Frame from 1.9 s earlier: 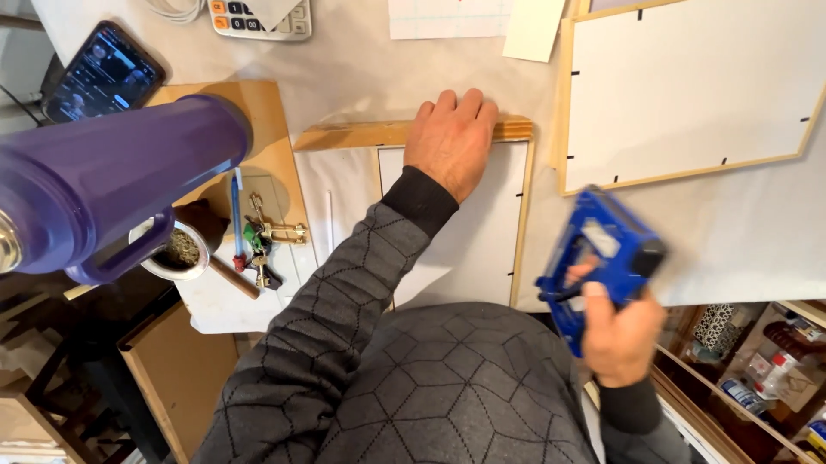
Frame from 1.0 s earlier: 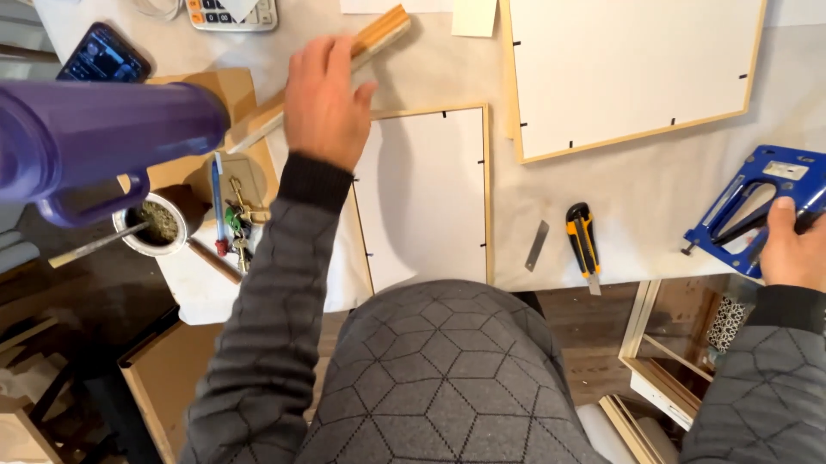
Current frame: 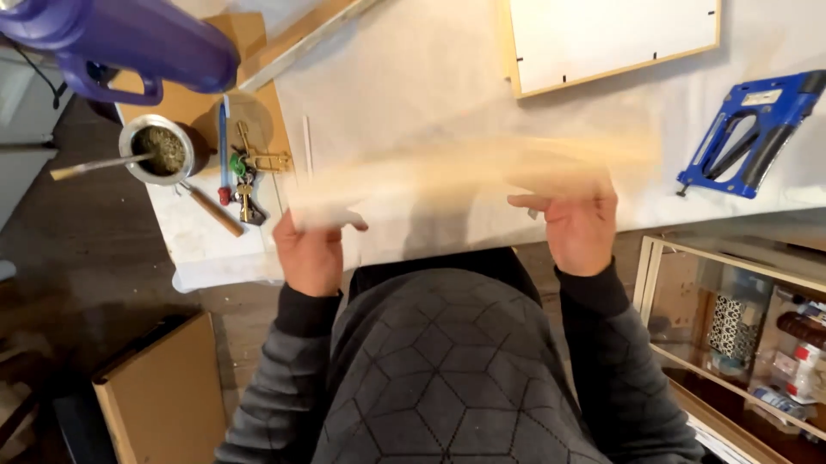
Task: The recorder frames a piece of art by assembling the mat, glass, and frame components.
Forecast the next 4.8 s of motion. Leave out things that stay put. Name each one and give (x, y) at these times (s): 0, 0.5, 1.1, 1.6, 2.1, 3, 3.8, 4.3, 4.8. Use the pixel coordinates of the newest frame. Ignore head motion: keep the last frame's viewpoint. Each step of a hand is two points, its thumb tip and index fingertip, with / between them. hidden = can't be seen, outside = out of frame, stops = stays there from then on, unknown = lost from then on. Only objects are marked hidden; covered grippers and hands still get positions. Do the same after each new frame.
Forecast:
wooden frame with cartoon artwork: (458, 178) (442, 152) (453, 151) (494, 179) (553, 241) (534, 207) (532, 193) (453, 166) (450, 191)
left hand: (321, 199)/(330, 173) (345, 200)/(333, 163) (369, 225)/(353, 174) (377, 284)/(363, 220) (378, 395)/(365, 303) (385, 245)/(383, 189) (395, 244)/(382, 196) (353, 203)/(345, 163) (344, 224)/(343, 178)
right hand: (575, 169)/(558, 151) (545, 187)/(557, 166) (559, 184)/(569, 166) (599, 220)/(603, 212) (670, 278)/(672, 265) (621, 271)/(604, 256) (610, 189)/(557, 184) (591, 165)/(558, 148) (573, 191)/(550, 157)

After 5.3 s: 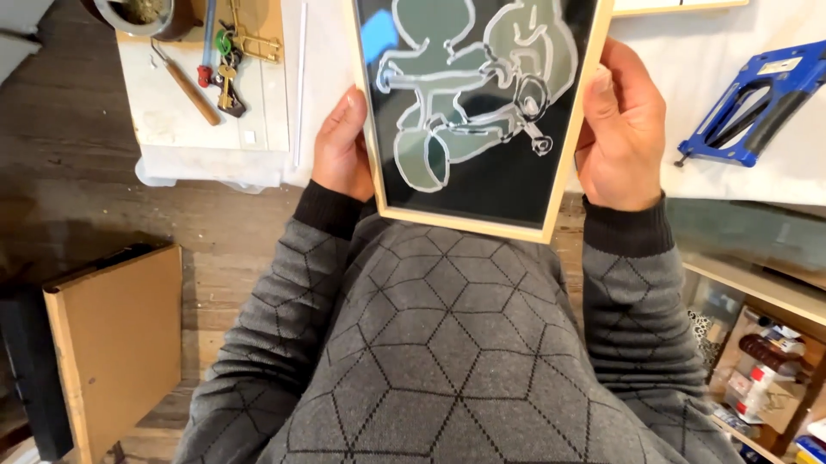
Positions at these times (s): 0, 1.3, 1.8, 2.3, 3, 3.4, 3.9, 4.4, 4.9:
wooden frame with cartoon artwork: (471, 97) (460, 50) (458, 86) (446, 67) (393, 87) (396, 81) (416, 91) (398, 72) (399, 85)
loose cutter blade: hidden hidden hidden (530, 140) (538, 120) (535, 109) stops
left hand: (352, 96)/(377, 77) (335, 67)/(353, 5) (342, 72)/(355, 25) (372, 54)/(369, 23) (377, 59)/(357, 38) (312, 67)/(319, 53) (294, 59)/(329, 28) (381, 142)/(351, 117) (382, 152)/(361, 107)
right hand: (602, 75)/(582, 44) (556, 96)/(563, 68) (576, 84)/(562, 66) (538, 69)/(521, 88) (525, 131)/(551, 116) (515, 134)/(500, 127) (482, 141)/(469, 126) (461, 133)/(451, 119) (531, 134)/(556, 123)

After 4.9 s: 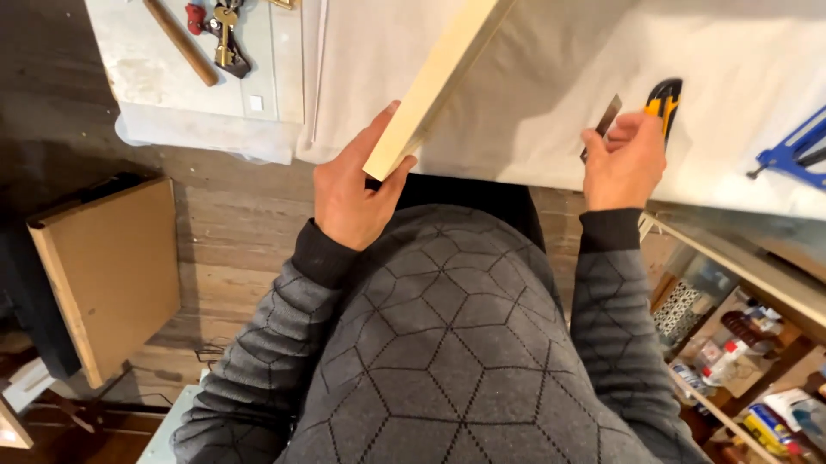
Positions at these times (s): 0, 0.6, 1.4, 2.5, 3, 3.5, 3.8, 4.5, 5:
wooden frame with cartoon artwork: (441, 75) (428, 105) (422, 110) (420, 110) (423, 105) (424, 105) (423, 102) (425, 100) (430, 99)
loose cutter blade: (604, 122) (469, 153) (427, 150) (416, 146) (419, 144) stops
right hand: (585, 131)/(620, 122) (493, 149)/(485, 135) (445, 147)/(449, 140) (436, 144)/(444, 140) stops

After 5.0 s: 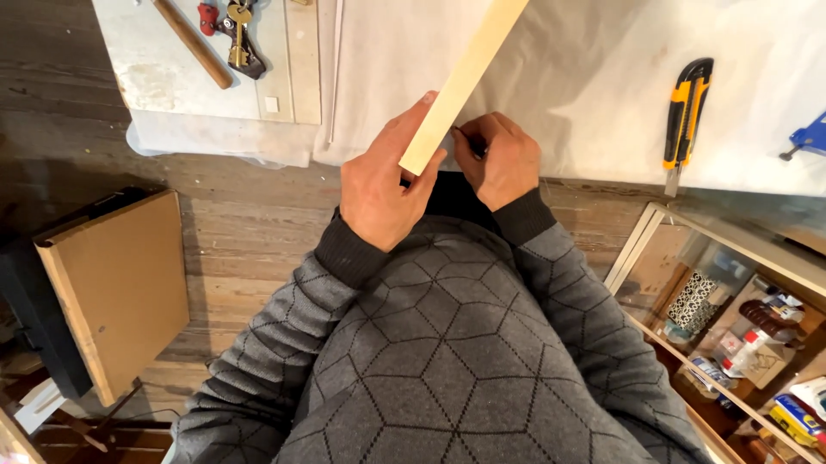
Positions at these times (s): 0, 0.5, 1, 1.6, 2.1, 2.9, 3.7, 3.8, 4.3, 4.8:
wooden frame with cartoon artwork: (463, 81) (464, 81) (463, 79) (465, 78) (467, 77) (464, 75) (450, 59) (444, 60) (445, 61) (450, 68)
left hand: (441, 151)/(430, 92) (441, 152)/(432, 92) (443, 151)/(430, 91) (442, 151)/(431, 92) (443, 151)/(432, 92) (440, 150)/(428, 90) (421, 140)/(389, 74) (419, 139)/(386, 76) (417, 139)/(382, 73) (426, 147)/(400, 83)

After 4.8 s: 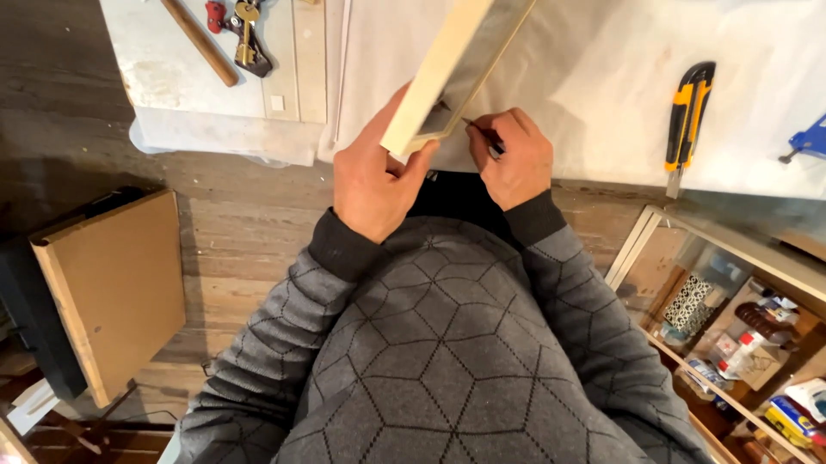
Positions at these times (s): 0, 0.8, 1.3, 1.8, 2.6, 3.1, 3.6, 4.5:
left hand: (431, 146)/(406, 82) (437, 149)/(420, 89) stops
right hand: (472, 132)/(480, 127) (463, 138)/(471, 134) (465, 136)/(472, 133) (462, 133)/(472, 133) (460, 138)/(468, 135) (465, 137)/(467, 131) (465, 140)/(465, 132) (459, 143)/(459, 137)

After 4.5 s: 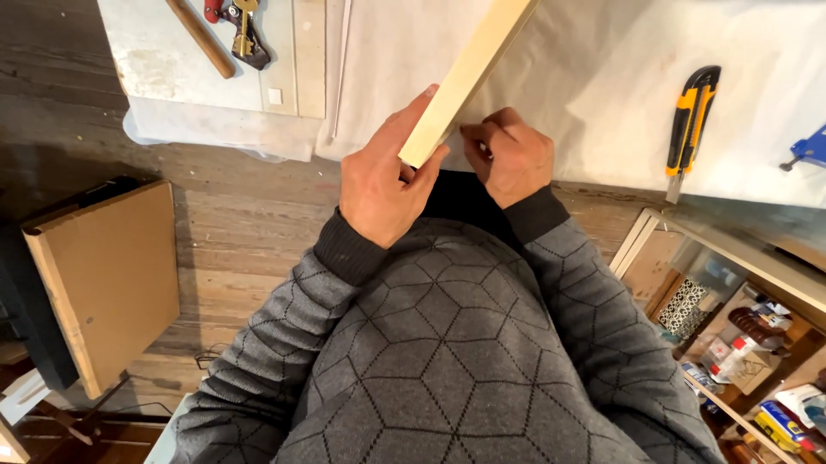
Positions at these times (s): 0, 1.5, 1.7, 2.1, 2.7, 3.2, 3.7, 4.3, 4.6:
wooden frame with cartoon artwork: (469, 75) (471, 73) (471, 73) (472, 72) (471, 71) (440, 55) (440, 54) (458, 58) (464, 65)
left hand: (444, 149)/(431, 86) (444, 151)/(430, 83) (444, 150)/(431, 86) (443, 150)/(430, 86) (442, 149)/(428, 85) (407, 126)/(368, 67) (409, 125)/(370, 66) (426, 138)/(397, 74) (434, 142)/(414, 78)

